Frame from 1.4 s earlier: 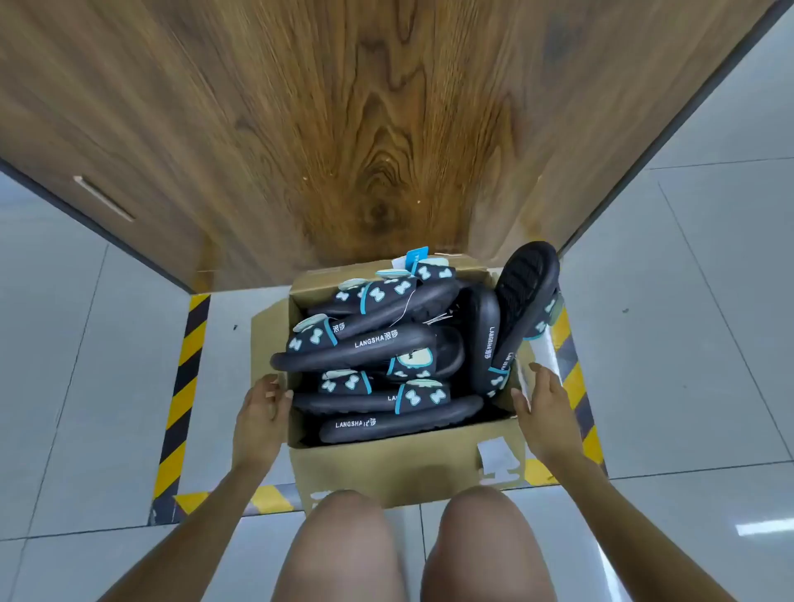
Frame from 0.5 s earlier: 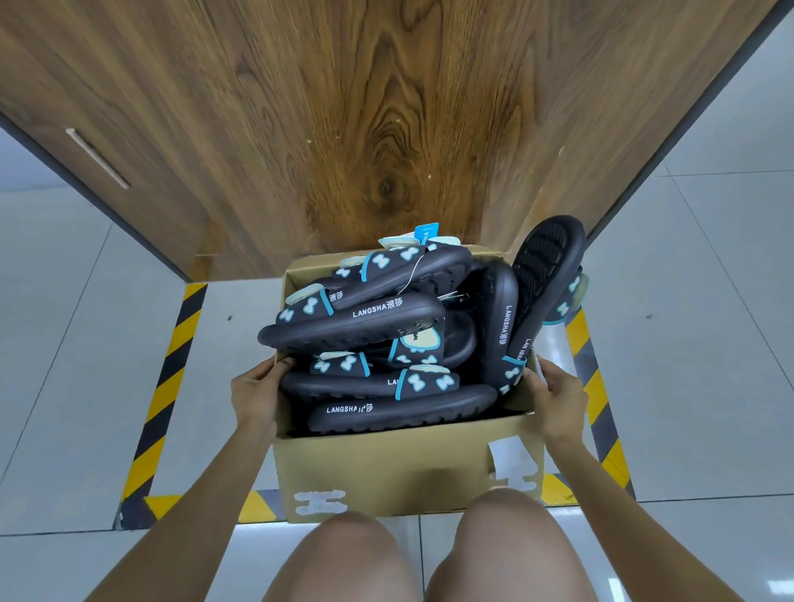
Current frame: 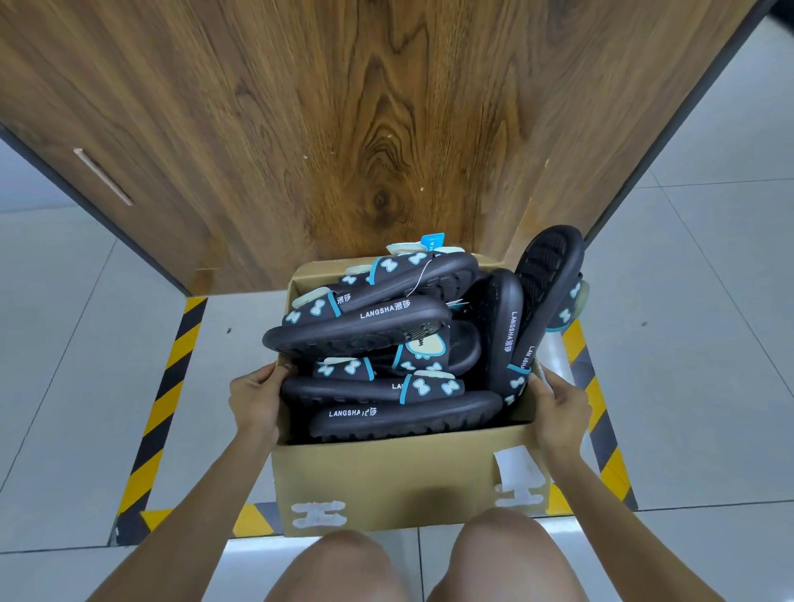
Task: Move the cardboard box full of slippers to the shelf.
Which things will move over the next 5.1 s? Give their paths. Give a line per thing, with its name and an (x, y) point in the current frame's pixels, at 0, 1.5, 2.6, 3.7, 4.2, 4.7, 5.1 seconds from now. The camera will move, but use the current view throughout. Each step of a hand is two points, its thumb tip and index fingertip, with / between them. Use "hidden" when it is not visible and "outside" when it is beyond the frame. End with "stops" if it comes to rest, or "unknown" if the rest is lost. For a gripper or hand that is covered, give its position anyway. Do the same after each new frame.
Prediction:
cardboard box of slippers: (408, 395) hidden hidden outside outside outside outside
pair of black slippers with bows: (372, 304) hidden hidden outside outside outside outside

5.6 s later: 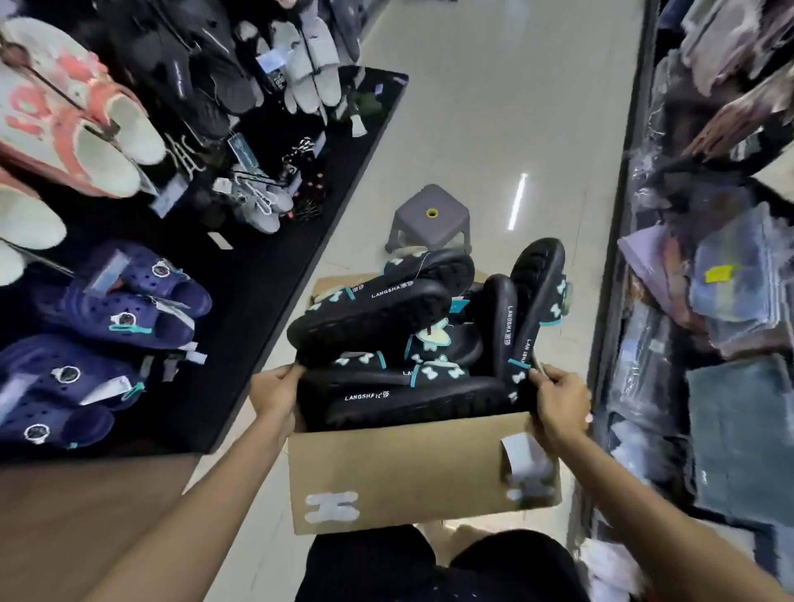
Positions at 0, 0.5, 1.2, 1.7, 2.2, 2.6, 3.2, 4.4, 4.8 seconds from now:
cardboard box of slippers: (422, 400) (397, 299) (364, 243) (340, 251) (338, 270) (338, 265) (349, 301) (350, 323) (345, 308)
pair of black slippers with bows: (381, 305) (342, 224) (285, 223) (260, 262) (269, 305) (294, 305) (321, 339) (330, 356) (321, 337)
left hand: (304, 367)/(309, 365) (294, 298)/(296, 307) (285, 304)/(291, 313) (307, 333)/(314, 328) (341, 353)/(344, 343) (374, 331)/(372, 322) (382, 353)/(379, 345) (376, 365)/(373, 360) (365, 350)/(370, 349)
right hand: (532, 371)/(525, 370) (480, 252)/(474, 256) (394, 181)/(396, 187) (334, 189)/(333, 189) (307, 215)/(306, 216) (291, 222)/(287, 226) (304, 267)/(303, 271) (311, 298)/(311, 301) (310, 279)/(305, 283)

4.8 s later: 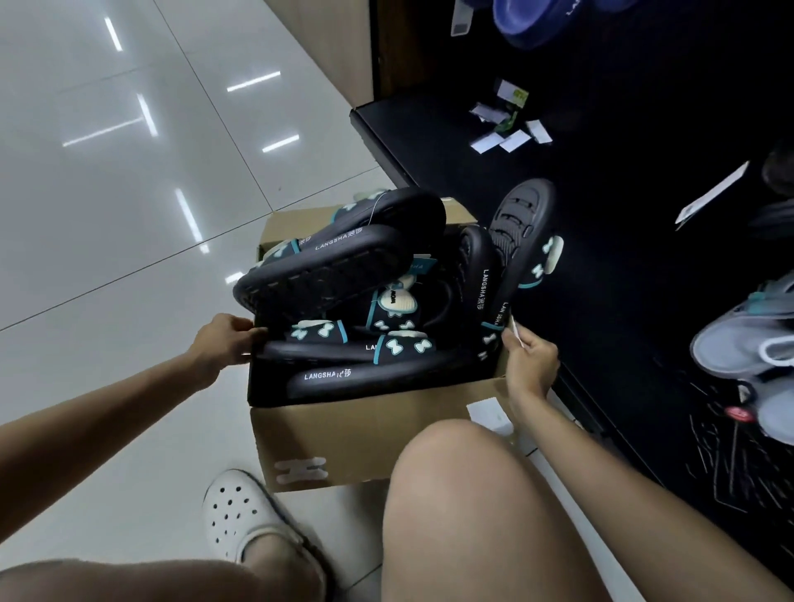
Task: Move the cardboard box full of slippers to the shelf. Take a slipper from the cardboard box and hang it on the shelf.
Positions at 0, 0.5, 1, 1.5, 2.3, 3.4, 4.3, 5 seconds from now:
cardboard box of slippers: (378, 350) (392, 382) stops
pair of black slippers with bows: (340, 254) (350, 276) (345, 278) (354, 296) (354, 267) (378, 235) (391, 239) (396, 232)
left hand: (265, 329)/(265, 343) (277, 344)/(269, 343) (293, 276)/(286, 259) (335, 301)/(298, 288) (330, 250)/(277, 196) (344, 193)/(284, 154) (336, 242)/(315, 166) (401, 231)/(385, 158)
right hand: (506, 332)/(504, 321) (554, 312)/(544, 301) (390, 224)/(389, 193) (389, 272)/(412, 259) (378, 251)/(453, 246) (454, 219)/(500, 216) (511, 219)/(558, 176) (479, 269)/(493, 163)

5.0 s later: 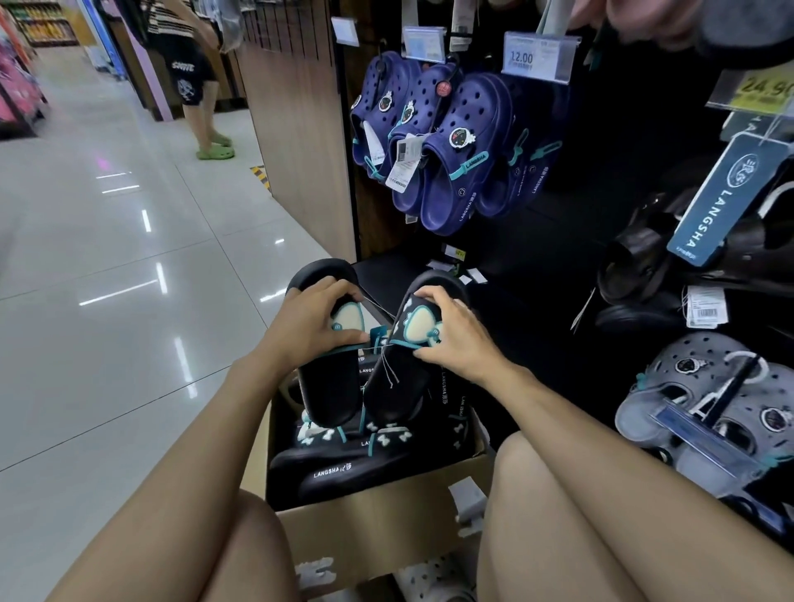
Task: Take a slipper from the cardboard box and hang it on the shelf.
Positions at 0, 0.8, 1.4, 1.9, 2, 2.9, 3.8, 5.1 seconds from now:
pair of black slippers with bows: (370, 341) (387, 354) (451, 341) (524, 358) (521, 358) (528, 371) (503, 381) (522, 408)
black hanger with red label: hidden hidden hidden hidden hidden (661, 500) (602, 455) (545, 381)
left hand: (369, 334)/(358, 299) (407, 323)/(392, 319) (482, 314)/(457, 308) (563, 343)/(534, 333) (560, 341)/(532, 331) (562, 353)/(533, 343) (533, 349)/(503, 352) (525, 364)/(518, 359)
right hand: (418, 356)/(417, 297) (409, 366)/(392, 311) (516, 339)/(513, 313) (592, 470)/(586, 462) (609, 494)/(603, 483) (653, 532)/(655, 516) (605, 493)/(611, 470) (553, 426)/(559, 399)

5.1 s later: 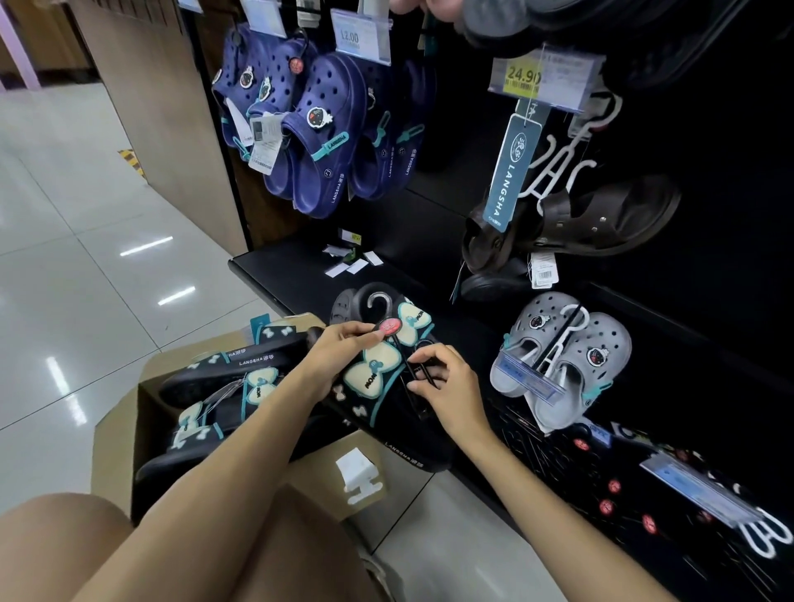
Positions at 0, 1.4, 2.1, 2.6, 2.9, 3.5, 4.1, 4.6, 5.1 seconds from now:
pair of black slippers with bows: (385, 375) (373, 391) (395, 376) (389, 367) (384, 374) (379, 374) (372, 372) (371, 375) (385, 372)
black hanger with red label: (402, 348) (390, 373) (387, 361) (382, 364) (377, 357) (370, 345) (363, 336) (376, 338) (395, 328)
left hand: (384, 334)/(381, 331) (403, 345)/(376, 357) (399, 339)/(372, 350) (396, 341)/(372, 348) (391, 333)/(366, 345) (380, 320)/(365, 332) (373, 308)/(358, 327) (392, 321)/(376, 332) (394, 339)/(392, 328)
right hand: (411, 387)/(411, 361) (427, 388)/(409, 332) (441, 378)/(440, 323) (428, 368)/(423, 313) (425, 381)/(416, 325) (426, 388)/(407, 334) (417, 400)/(401, 339) (383, 308)/(382, 310) (403, 291)/(406, 297)

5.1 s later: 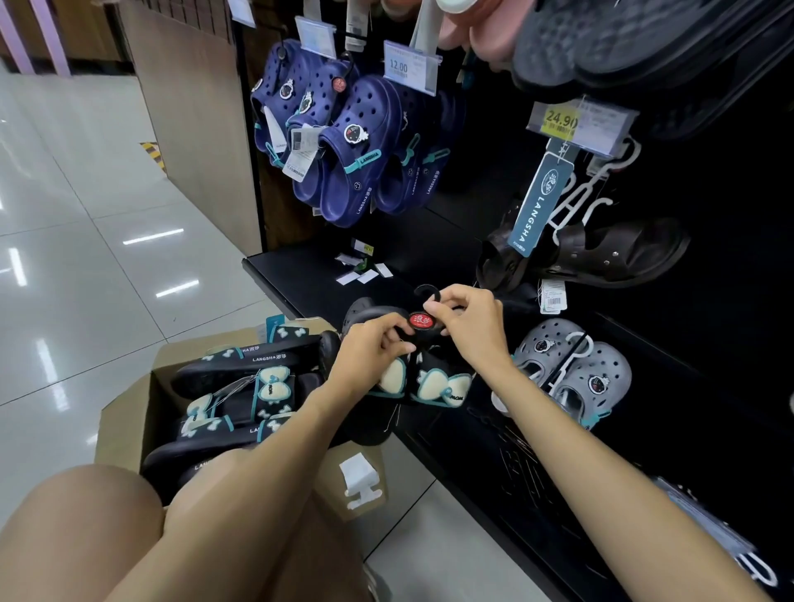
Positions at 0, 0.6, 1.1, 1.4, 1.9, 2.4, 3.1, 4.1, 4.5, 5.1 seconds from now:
pair of black slippers with bows: (403, 379) (398, 363) (399, 301) (401, 261) (408, 194) (411, 186) (436, 183) (442, 185) (441, 185) (440, 171)
black hanger with red label: (417, 338) (407, 320) (404, 255) (411, 209) (430, 138) (428, 129) (446, 131) (455, 134) (453, 134) (450, 123)
left hand: (414, 348)/(413, 338) (396, 321)/(398, 306) (379, 279)/(383, 257) (384, 228)/(391, 216) (382, 168)/(382, 149) (393, 167)/(395, 147) (407, 173)/(411, 155) (403, 177)/(407, 158) (393, 188)/(398, 173) (303, 221)/(304, 216)
right hand: (427, 303)/(430, 309) (417, 287)/(421, 295) (411, 225)/(416, 232) (419, 177)/(426, 190) (438, 103)/(443, 113) (437, 100)/(442, 101) (452, 101)/(458, 103) (462, 107)/(470, 111) (463, 113)/(473, 106) (359, 201)/(363, 205)

